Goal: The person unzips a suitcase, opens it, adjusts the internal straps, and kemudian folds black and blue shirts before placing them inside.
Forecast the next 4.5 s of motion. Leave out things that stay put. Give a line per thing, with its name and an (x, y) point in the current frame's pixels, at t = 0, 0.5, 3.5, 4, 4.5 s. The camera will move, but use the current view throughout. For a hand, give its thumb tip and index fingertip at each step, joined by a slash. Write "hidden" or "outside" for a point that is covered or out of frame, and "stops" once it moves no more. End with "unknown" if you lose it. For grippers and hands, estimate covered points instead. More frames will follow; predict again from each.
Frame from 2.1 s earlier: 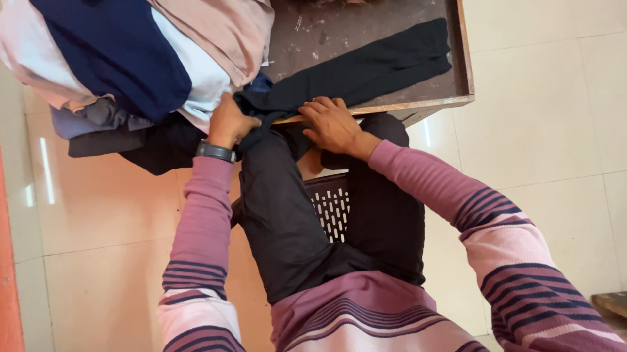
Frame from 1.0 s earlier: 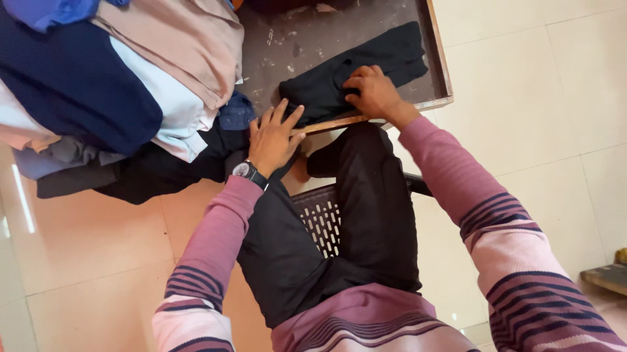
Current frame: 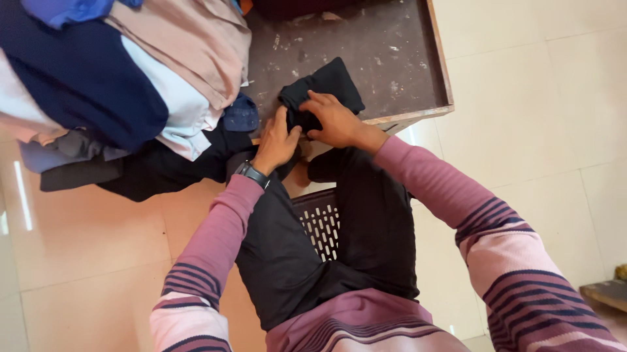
black shirt: (323, 92) (317, 100) hidden hidden outside
left hand: (299, 128)/(284, 102) (305, 106)/(282, 83) (284, 35)/(264, 8) outside outside
right hand: (314, 129)/(306, 102) (339, 95)/(344, 72) unknown

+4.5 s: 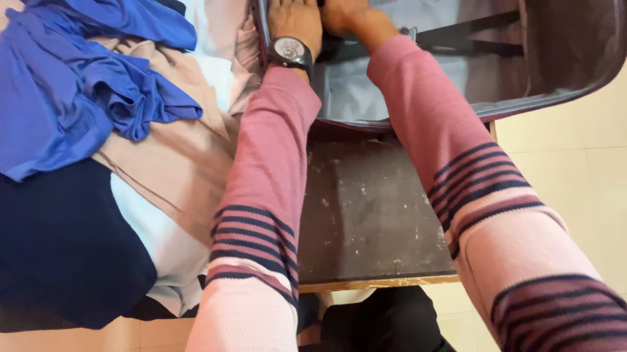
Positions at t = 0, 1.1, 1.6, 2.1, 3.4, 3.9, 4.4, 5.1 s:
blue printed T-shirt: (83, 78) (83, 78) (83, 78) (83, 78) (113, 133) (260, 255) (351, 300) (359, 250)
left hand: (312, 6)/outside (390, 142)/(346, 142) (335, 44)/(325, 33) (340, 108)/(341, 96) (97, 160)/(91, 155) (325, 318)/(327, 290) (337, 340)/(321, 320) (218, 264)/(176, 246)
right hand: (313, 9)/(322, 5) (428, 115)/(442, 117) (346, 90)/(328, 45) (372, 95)/(378, 42) (400, 264)/(406, 240) (380, 269)/(374, 245) (379, 283)/(365, 274) (480, 252)/(473, 242)

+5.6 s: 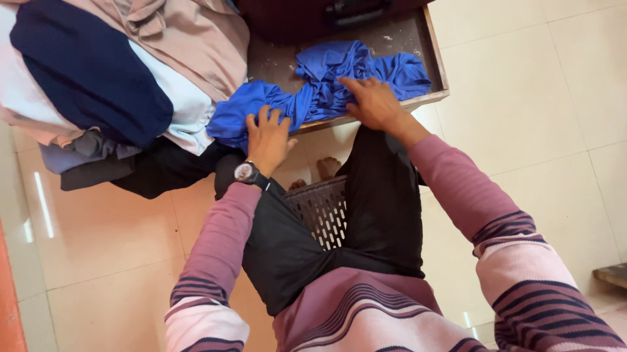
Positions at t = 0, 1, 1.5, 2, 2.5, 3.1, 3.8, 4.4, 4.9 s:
blue printed T-shirt: (321, 93) (316, 86) (334, 57) (323, 97) (320, 26) (312, 141) (308, 147) (318, 139) (314, 137)
left hand: (295, 141)/(289, 121) (274, 123)/(264, 92) (217, 84)/(211, 65) (263, 111)/(251, 117) (138, 75)/(136, 85) (256, 145)/(245, 129) (185, 88)/(179, 93) (241, 112)/(236, 98) (239, 105)/(228, 101)
right hand: (350, 107)/(343, 81) (362, 65)/(372, 40) outside (406, 82)/(413, 67) (487, 43)/(481, 37) (383, 102)/(389, 87) (389, 70)/(395, 65) (394, 57)/(390, 58) (405, 47)/(402, 52)

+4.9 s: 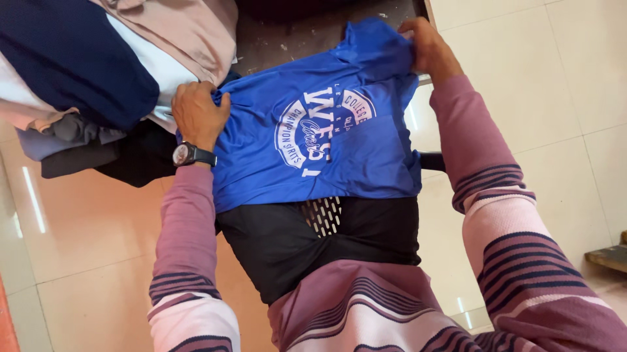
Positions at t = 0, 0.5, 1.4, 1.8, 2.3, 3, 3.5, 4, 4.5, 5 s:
blue printed T-shirt: (309, 129) (309, 134) (305, 130) (303, 130) (310, 125) (306, 131) (299, 127) (299, 118) (296, 118) (298, 126)
left hand: (226, 95)/(214, 91) (239, 101)/(229, 98) (288, 96)/(282, 78) (277, 59)/(275, 54) (291, 98)/(289, 85) (206, 117)/(193, 101) (155, 87)/(143, 84) (317, 163)/(309, 143) (317, 188)/(314, 171) (180, 91)/(173, 90)
right hand: (402, 33)/(399, 39) (404, 36)/(399, 23) (394, 68)/(402, 58) (405, 30)/(409, 29) (391, 53)/(382, 47) (398, 99)/(397, 97) (379, 90)/(376, 69) (373, 118)/(369, 101) (359, 120)/(357, 97) (346, 114)/(343, 95)

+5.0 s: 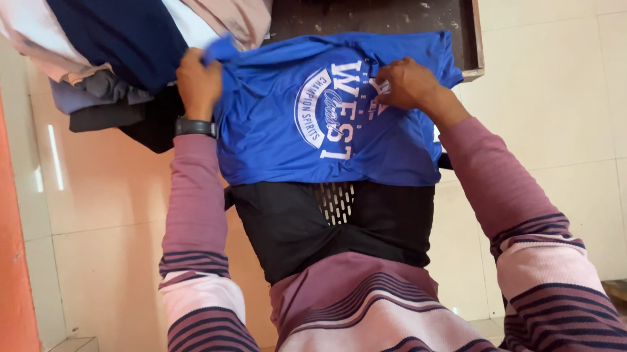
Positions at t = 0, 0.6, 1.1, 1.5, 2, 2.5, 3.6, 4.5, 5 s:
blue printed T-shirt: (328, 110) (323, 119) (339, 94) (341, 98) (338, 90) (329, 88) (337, 67) (345, 56) (343, 61)
left hand: (212, 62)/(204, 60) (231, 69)/(218, 58) (214, 47)/(199, 38) (284, 80)/(278, 63) (246, 60)/(233, 30) (305, 159)/(302, 150) (249, 74)/(245, 66) (258, 49)/(248, 30) (234, 34)/(222, 36)
right hand: (379, 102)/(378, 81) (401, 60)/(404, 47) (470, 26)/(477, 21) (403, 59)/(409, 44) (368, 136)/(363, 129) (392, 156)/(400, 135) (439, 43)/(445, 36) (460, 23)/(466, 8) (447, 34)/(458, 5)

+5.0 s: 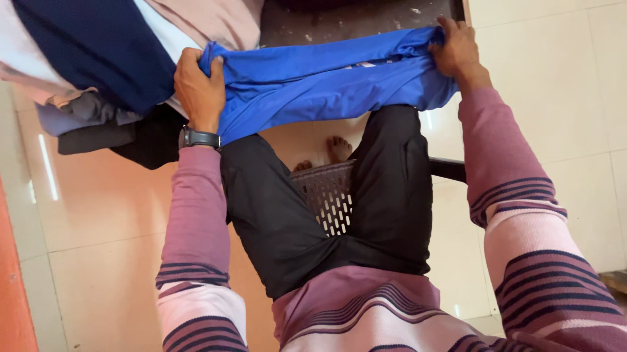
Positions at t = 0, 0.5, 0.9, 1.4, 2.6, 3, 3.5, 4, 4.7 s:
blue printed T-shirt: (328, 78) (329, 82) (332, 80) (334, 76) (312, 66) (307, 70) (302, 68) (299, 70) (294, 70)
left hand: (216, 58)/(204, 60) (190, 53)/(183, 48) (239, 79)/(239, 67) (255, 103)/(244, 90) (224, 103)/(222, 103) (215, 81)/(209, 81) (174, 86)/(157, 71) (200, 120)/(174, 118) (171, 118)/(166, 118)
right hand: (432, 47)/(441, 18) (461, 20)/(466, 12) (413, 55)/(422, 33) (392, 58)/(402, 41) (386, 59)/(389, 46) (388, 62)/(387, 54) stops

